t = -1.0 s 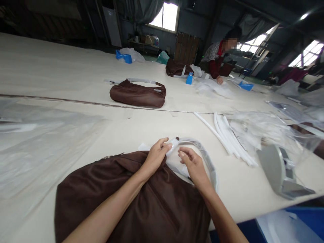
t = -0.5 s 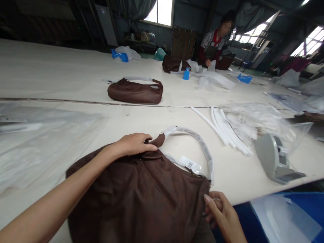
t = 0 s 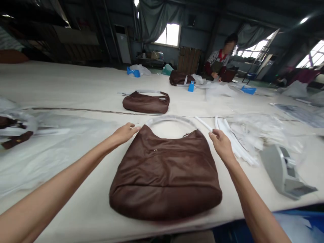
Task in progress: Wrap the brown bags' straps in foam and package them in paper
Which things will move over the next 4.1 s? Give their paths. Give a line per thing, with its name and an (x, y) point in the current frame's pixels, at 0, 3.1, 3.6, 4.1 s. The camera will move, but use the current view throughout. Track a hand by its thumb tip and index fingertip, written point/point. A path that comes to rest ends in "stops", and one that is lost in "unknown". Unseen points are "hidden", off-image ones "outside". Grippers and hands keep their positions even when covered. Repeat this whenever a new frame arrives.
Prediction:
brown leather handbag: (166, 174) (174, 152) (149, 166) (156, 153)
long white paper strip: hidden outside (279, 228) (251, 197)
right hand: (210, 134)/(211, 132) outside unknown

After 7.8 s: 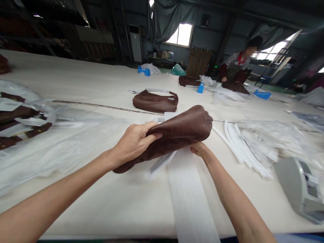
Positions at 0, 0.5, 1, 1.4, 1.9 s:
brown leather handbag: (170, 136) (174, 148) (167, 159) (169, 165) (174, 165)
long white paper strip: (188, 186) (162, 195) (153, 222) stops
left hand: (159, 133)/(161, 135) (169, 158)/(181, 150) (173, 191)/(183, 178) (143, 175)/(148, 158) (144, 191)/(150, 162)
right hand: (186, 139)/(183, 145) (178, 170)/(178, 165) (223, 152)/(220, 155) (180, 135)/(178, 134) (205, 192)/(203, 171)

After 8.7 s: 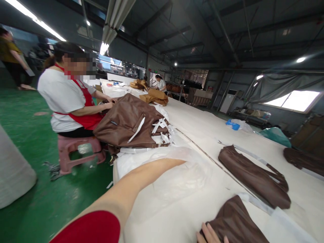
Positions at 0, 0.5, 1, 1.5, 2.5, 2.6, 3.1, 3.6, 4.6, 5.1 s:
brown leather handbag: (240, 226) (240, 226) (240, 226) (240, 226) outside outside outside outside outside outside
wide white paper sheet: hidden (208, 176) hidden hidden outside outside outside outside outside outside

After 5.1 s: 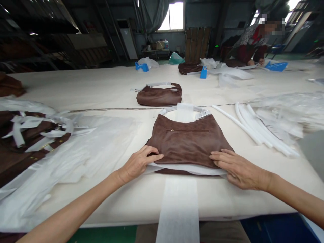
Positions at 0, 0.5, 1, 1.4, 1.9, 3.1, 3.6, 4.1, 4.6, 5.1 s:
brown leather handbag: (187, 144) (189, 144) (184, 142) (180, 139) (180, 140) (186, 142) (184, 136) (184, 141) (184, 143) (183, 148)
wide white paper sheet: (185, 169) (174, 170) (206, 172) stops
left hand: (143, 158)/(164, 157) (145, 162)/(162, 157) (184, 160)/(190, 147) (179, 159)/(188, 149) (180, 178)/(188, 154) (183, 164)/(190, 152) (183, 156)/(190, 148) (183, 162)/(191, 153) (183, 168)/(191, 159) (180, 167)/(191, 155)
right hand: (225, 170)/(213, 166) (198, 169)/(186, 161) (196, 182)/(186, 165) (196, 152)/(193, 136) (214, 129)/(212, 124) unknown

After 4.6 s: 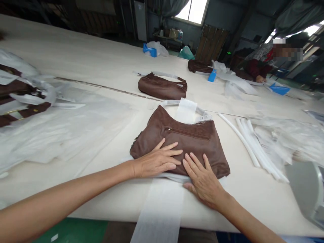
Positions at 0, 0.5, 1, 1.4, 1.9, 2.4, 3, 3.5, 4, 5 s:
brown leather handbag: (180, 145) (178, 149) (175, 147) (176, 149) (178, 150) (184, 153) (183, 150) (181, 148) (179, 145) (179, 145)
long white paper strip: (161, 209) (161, 209) (185, 109) (183, 128) (181, 136) (161, 223) (169, 211) (178, 155) (176, 154) (175, 152)
left hand: (174, 172)/(184, 164) (170, 170)/(186, 160) (169, 169)/(185, 159) (170, 170)/(184, 159) (174, 170)/(177, 150) (175, 170)/(182, 156) (174, 170)/(179, 158) (170, 162)/(181, 157) (171, 150)/(165, 158) (178, 151)/(176, 140)
right hand: (185, 183)/(181, 162) (197, 123)/(195, 123) (189, 104)/(190, 103) (189, 134)/(181, 129) (183, 154)/(174, 146) (187, 235)/(166, 215) (186, 230)/(171, 220) (182, 143)/(183, 146) (187, 139)/(190, 137) (171, 149)/(169, 136)

